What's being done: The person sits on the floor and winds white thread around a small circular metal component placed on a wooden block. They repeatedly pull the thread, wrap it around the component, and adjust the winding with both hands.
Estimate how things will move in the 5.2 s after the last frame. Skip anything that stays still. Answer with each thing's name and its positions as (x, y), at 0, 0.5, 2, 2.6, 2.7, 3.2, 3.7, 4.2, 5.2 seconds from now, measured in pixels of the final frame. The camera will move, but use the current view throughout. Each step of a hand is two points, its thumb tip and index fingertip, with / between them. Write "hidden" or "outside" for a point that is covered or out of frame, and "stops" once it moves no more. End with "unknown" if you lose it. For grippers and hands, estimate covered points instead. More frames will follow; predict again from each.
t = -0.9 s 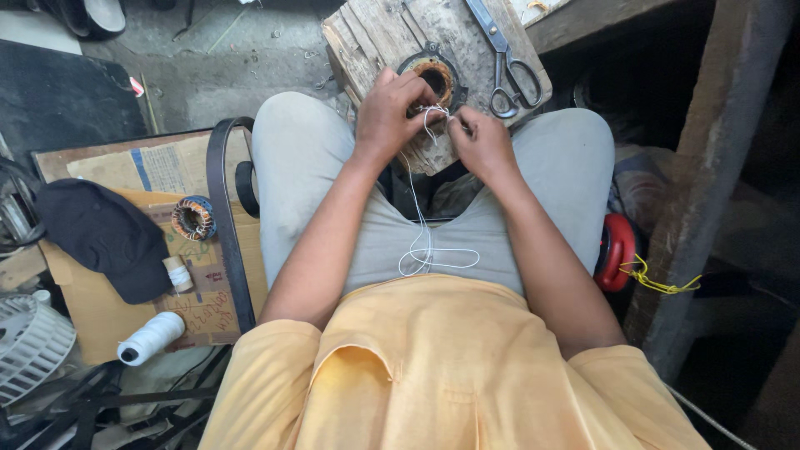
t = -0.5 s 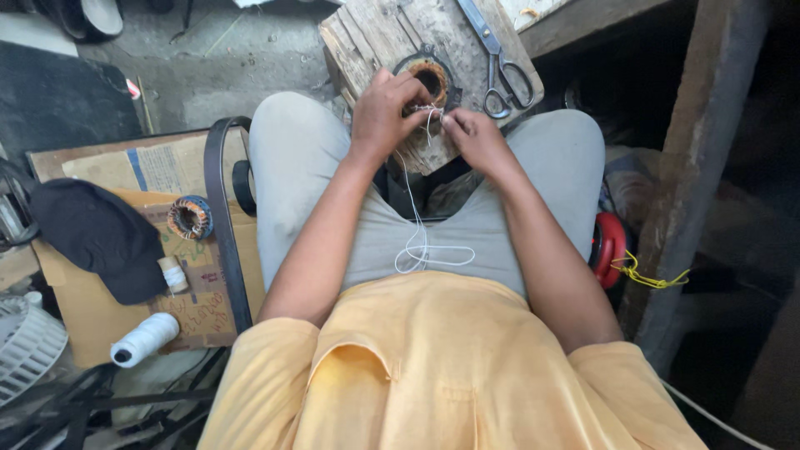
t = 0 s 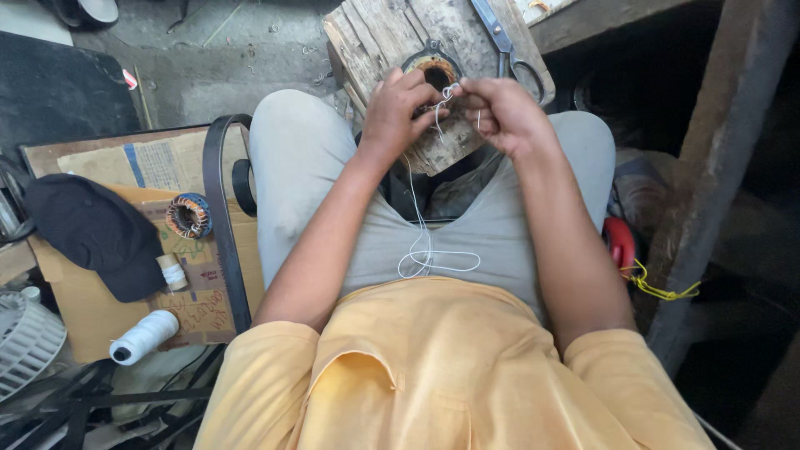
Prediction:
length of white thread: (419, 215) (417, 210) (471, 177) (466, 180) (467, 182) (457, 204) (511, 162) (529, 172) (488, 187)
left hand: (443, 115)/(432, 101) (445, 110)/(432, 98) (447, 94)/(435, 93) (440, 89)/(430, 88) (441, 90)/(431, 88) (441, 130)/(444, 135) (414, 122)/(410, 120) (437, 139)/(429, 131) (462, 97)/(463, 82)
right hand: (465, 81)/(459, 95) (449, 59)/(450, 73) (424, 204)/(428, 196) (384, 196)/(374, 191) (387, 196)/(378, 189) (469, 141)/(455, 138) (583, 90)/(580, 80) (442, 137)/(442, 106) (498, 99)/(504, 93)

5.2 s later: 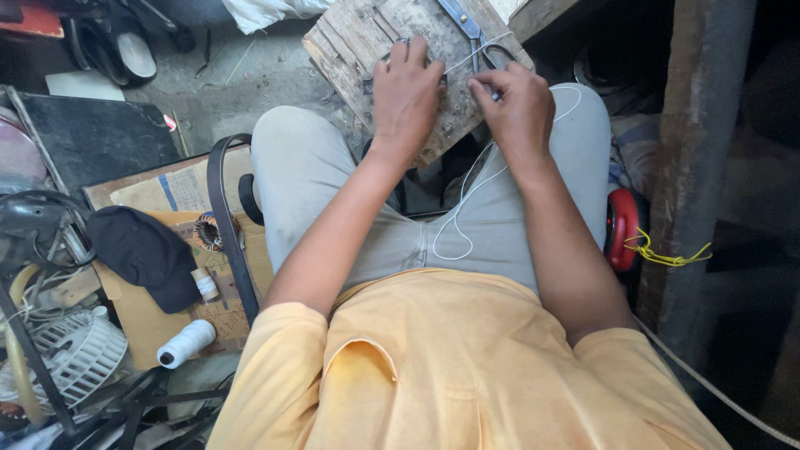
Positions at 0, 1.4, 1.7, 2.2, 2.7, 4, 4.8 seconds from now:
length of white thread: (475, 175) (518, 156) (514, 161) (513, 163) (512, 161) stops
left hand: (438, 88)/(435, 73) (396, 33)/(398, 30) (399, 32)/(400, 33) (402, 32)/(402, 46) (409, 39)/(407, 38) (391, 62)/(387, 59) (394, 66)/(387, 59)
right hand: (470, 84)/(476, 78) (426, 108)/(429, 96) (422, 104)/(425, 94) (422, 102)/(424, 91) (419, 104)/(421, 91) (414, 123)/(429, 112) (405, 124)/(432, 92)

